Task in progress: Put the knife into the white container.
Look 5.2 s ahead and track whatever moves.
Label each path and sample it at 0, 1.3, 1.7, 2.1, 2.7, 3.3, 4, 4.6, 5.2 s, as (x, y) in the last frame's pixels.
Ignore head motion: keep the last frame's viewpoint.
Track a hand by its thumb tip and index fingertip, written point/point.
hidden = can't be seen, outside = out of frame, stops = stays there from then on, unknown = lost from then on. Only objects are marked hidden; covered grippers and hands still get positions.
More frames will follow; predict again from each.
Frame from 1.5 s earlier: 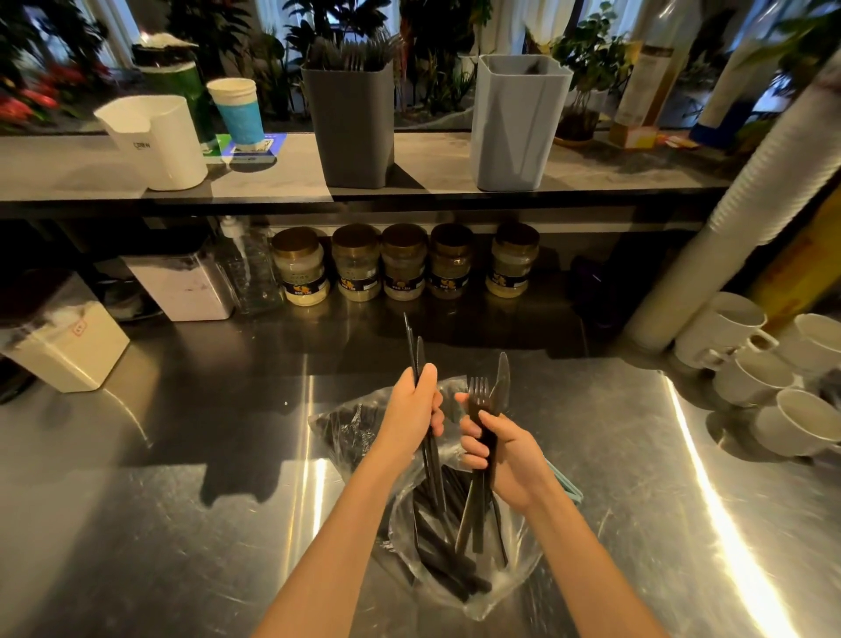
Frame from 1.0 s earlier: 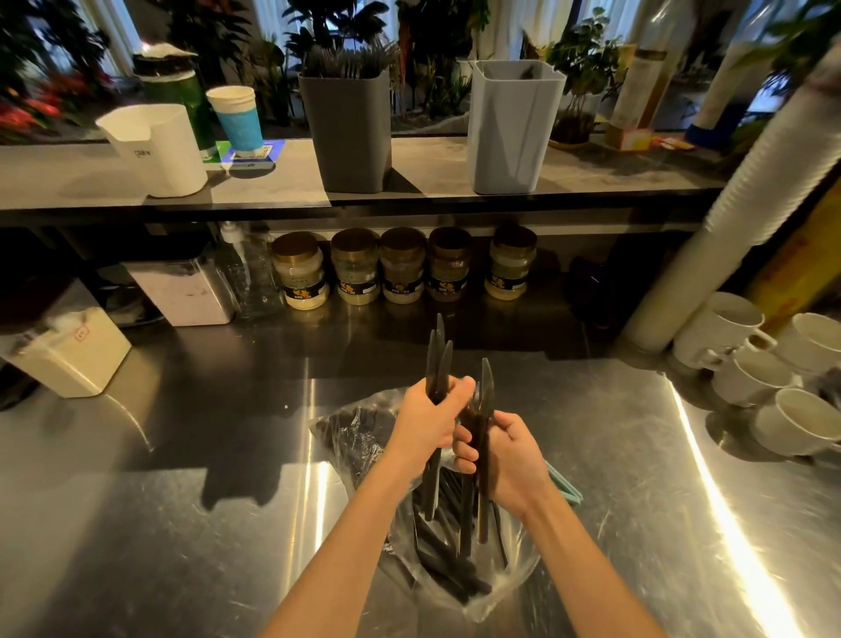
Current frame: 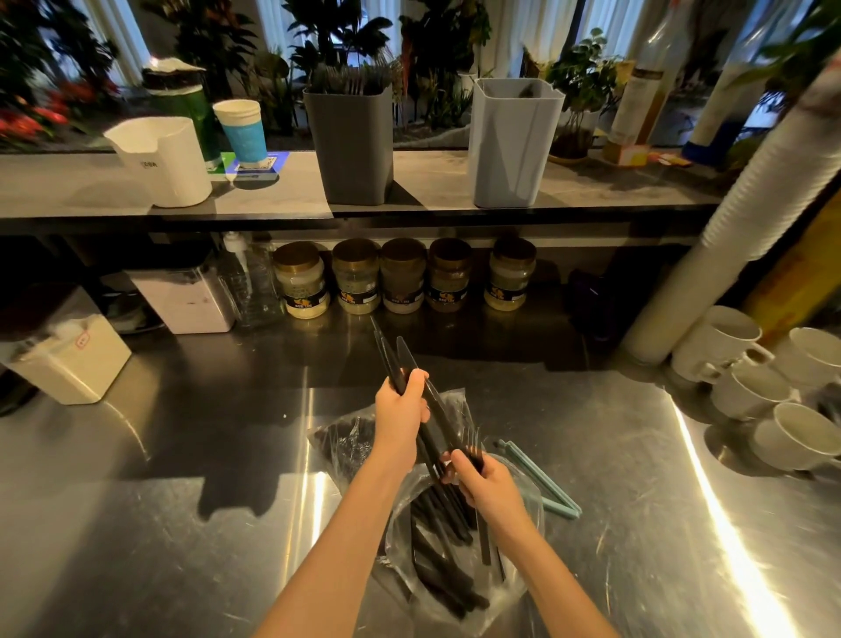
bunch of black plastic knives: (413, 418) (449, 397) (460, 400) (451, 391) (452, 391) (465, 312) (518, 90) outside (517, 86)
black plastic forks: (481, 500) hidden hidden (474, 483) (491, 480) (503, 362) (548, 121) (565, 12) (568, 52)
left hand: (422, 374)/(426, 382) (473, 394)/(477, 410) (495, 392)/(497, 419) (471, 373)/(466, 400) (462, 361)/(472, 378) (487, 307)/(483, 330) (546, 77)/(539, 76) outside (534, 89)/(527, 85)
right hand: (450, 454)/(437, 466) (492, 441)/(465, 426) (496, 429)/(473, 411) (493, 422)/(473, 428) (499, 419)/(488, 433) (463, 367)/(475, 358) (506, 125)/(505, 124) (527, 5)/outside (528, 20)/(532, 21)

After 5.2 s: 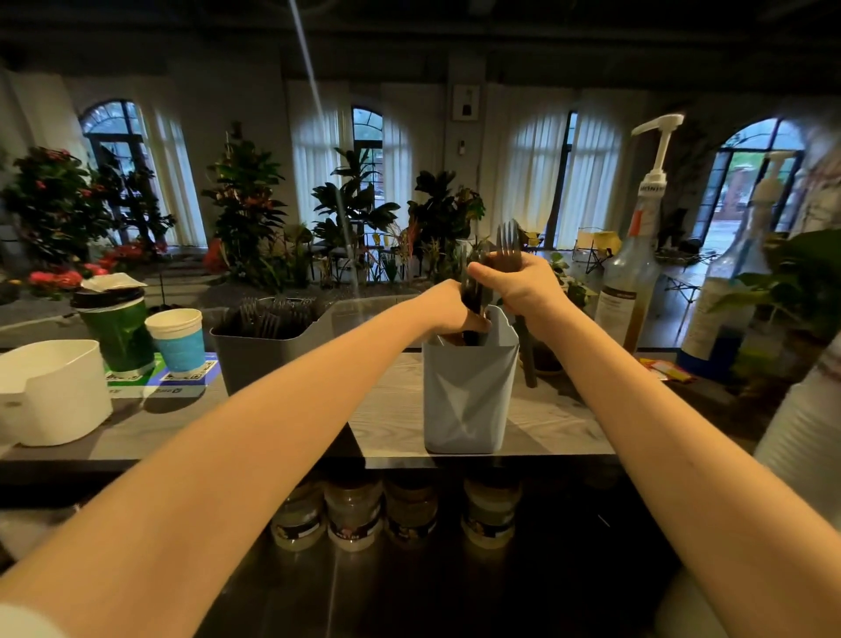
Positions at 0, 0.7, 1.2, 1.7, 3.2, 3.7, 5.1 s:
bunch of black plastic knives: (473, 313) (470, 330) (477, 329) (478, 334) (479, 322) stops
black plastic forks: (518, 300) (531, 330) (540, 336) (519, 288) (287, 321) (281, 327) hidden
left hand: (487, 325)/(480, 319) (457, 325)/(455, 328) (465, 308)/(462, 325) (494, 305)/(497, 305) (279, 303)/(279, 304) (263, 328)/(265, 311) outside
right hand: (470, 266)/(478, 262) (482, 300)/(483, 297) (490, 303)/(494, 299) (526, 239)/(497, 248) (299, 322)/(301, 303) (328, 347)/(329, 338) outside

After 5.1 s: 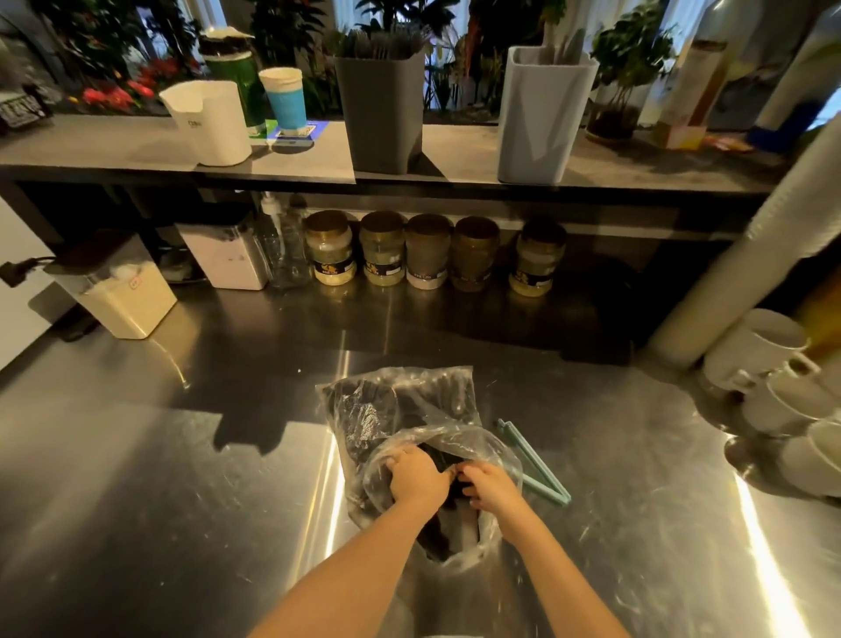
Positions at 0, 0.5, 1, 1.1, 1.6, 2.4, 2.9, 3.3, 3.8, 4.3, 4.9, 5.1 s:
bunch of black plastic knives: hidden hidden (418, 502) (416, 494) (404, 493) (365, 497) (359, 438) (398, 415) (439, 376) (428, 415) (427, 422) (433, 421)
clear plastic bag: (423, 454) (423, 458) (418, 460) (420, 463) (419, 477) stops
left hand: (454, 466)/(400, 446) (443, 483)/(425, 473) (434, 477)/(437, 479) (430, 459)/(433, 468) (431, 480)/(435, 483) (393, 461)/(397, 502) (372, 427)/(391, 440) (402, 431)/(419, 439) (376, 397)/(410, 400) (412, 378)/(432, 390) (405, 378)/(423, 392) (403, 374)/(433, 390)
right hand: (465, 471)/(449, 473) (484, 479)/(472, 480) (460, 476)/(452, 483) (455, 482)/(453, 494) (421, 443)/(403, 483) (362, 452)/(368, 478) (335, 389)/(322, 388) (393, 366)/(378, 389) (408, 368)/(410, 358) (396, 414)/(395, 427) (414, 391)/(396, 425) (418, 384)/(404, 426)

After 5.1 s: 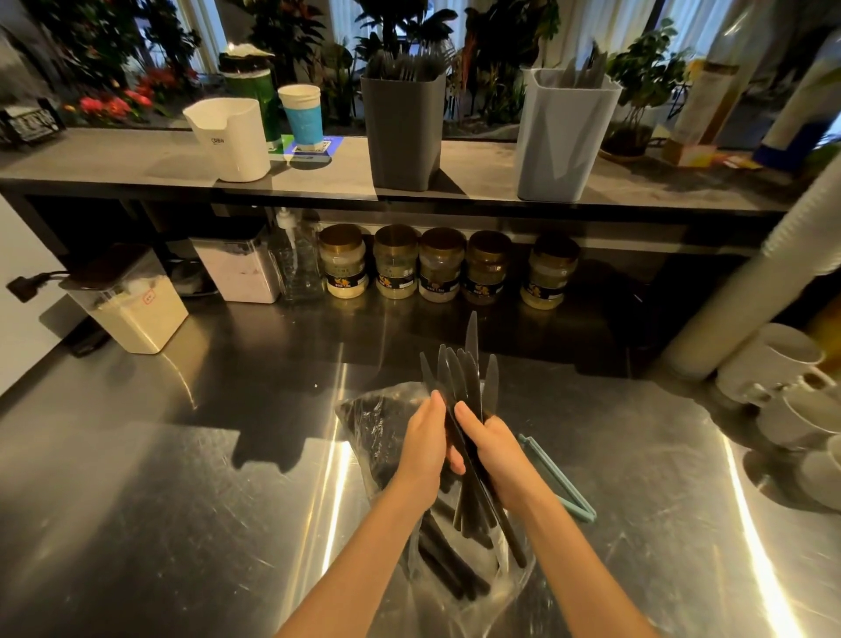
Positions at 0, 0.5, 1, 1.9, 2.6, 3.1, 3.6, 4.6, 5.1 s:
bunch of black plastic knives: (468, 441) (460, 456) (473, 457) (522, 403) (526, 393) (547, 338) (576, 224) (585, 108) outside
left hand: (435, 393)/(465, 409) (414, 333)/(400, 307) (448, 353)/(473, 364) (458, 399)/(478, 403) (475, 394)/(489, 447) (543, 364)/(522, 351) (558, 251)/(545, 229) (588, 51)/(598, 60) outside
right hand: (452, 404)/(440, 447) (434, 437)/(438, 463) (430, 442)/(445, 457) (502, 371)/(501, 389) (518, 350)/(510, 382) (538, 302)/(522, 323) (562, 207)/(552, 215) (567, 99)/(565, 95) outside/(602, 4)

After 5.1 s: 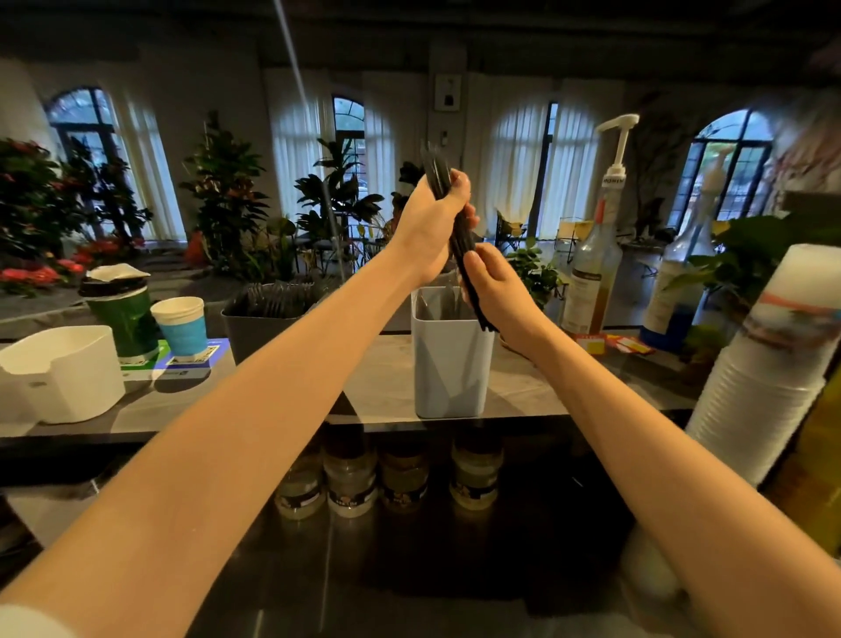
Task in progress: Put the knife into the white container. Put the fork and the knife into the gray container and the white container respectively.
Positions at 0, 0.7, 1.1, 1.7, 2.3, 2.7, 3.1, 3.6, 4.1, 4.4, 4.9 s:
bunch of black plastic knives: (459, 237) (432, 275) (442, 290) (445, 308) stops
left hand: (465, 181)/(469, 189) (444, 240)/(453, 244) (463, 285)/(468, 271) (459, 311)/(451, 302) (436, 290)/(434, 288) (428, 423)/(433, 418) outside outside outside outside outside
right hand: (463, 251)/(454, 261) (465, 269)/(461, 249) (437, 249)/(440, 235) (440, 287)/(450, 279) (452, 282)/(458, 281) (433, 412)/(428, 433) outside outside outside outside outside

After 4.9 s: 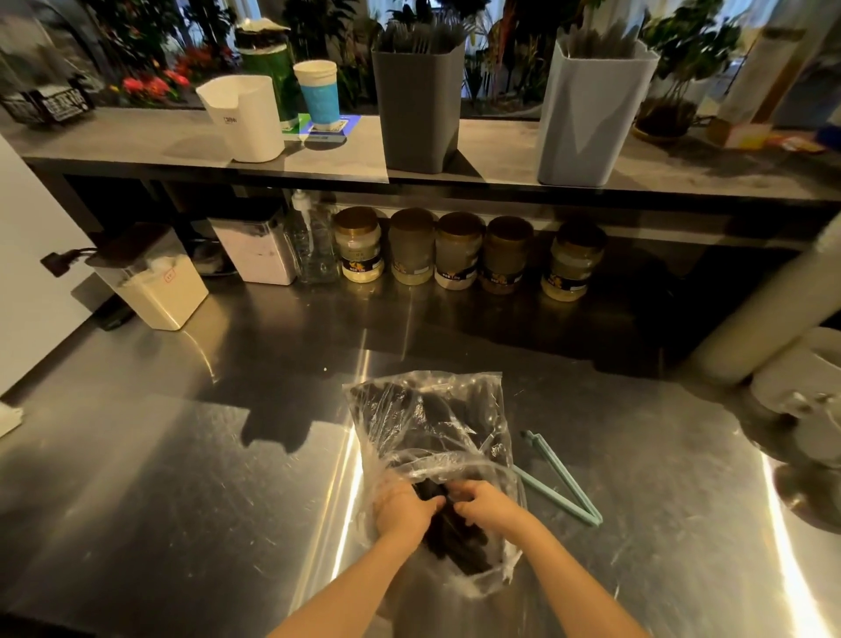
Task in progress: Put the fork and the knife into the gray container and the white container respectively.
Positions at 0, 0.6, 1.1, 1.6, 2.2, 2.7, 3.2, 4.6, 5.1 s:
bunch of black plastic cutlery: (451, 524) (456, 542) (445, 543) (454, 537) (460, 539) (458, 543) (455, 549) (453, 579) (432, 606)
left hand: (440, 495)/(405, 490) (443, 489)/(420, 495) (444, 488)/(440, 489) (443, 481)/(445, 483) (450, 475)/(441, 479) (461, 522)/(460, 517) (453, 533)/(441, 527) (469, 573)/(479, 579) (451, 569)/(469, 599)
right hand: (461, 508)/(446, 485) (470, 528)/(444, 505) (455, 515)/(440, 501) (467, 504)/(453, 490) (449, 531)/(441, 529) (468, 532)/(456, 544) (470, 543)/(472, 539) (445, 498)/(454, 519) (434, 542)/(453, 546)

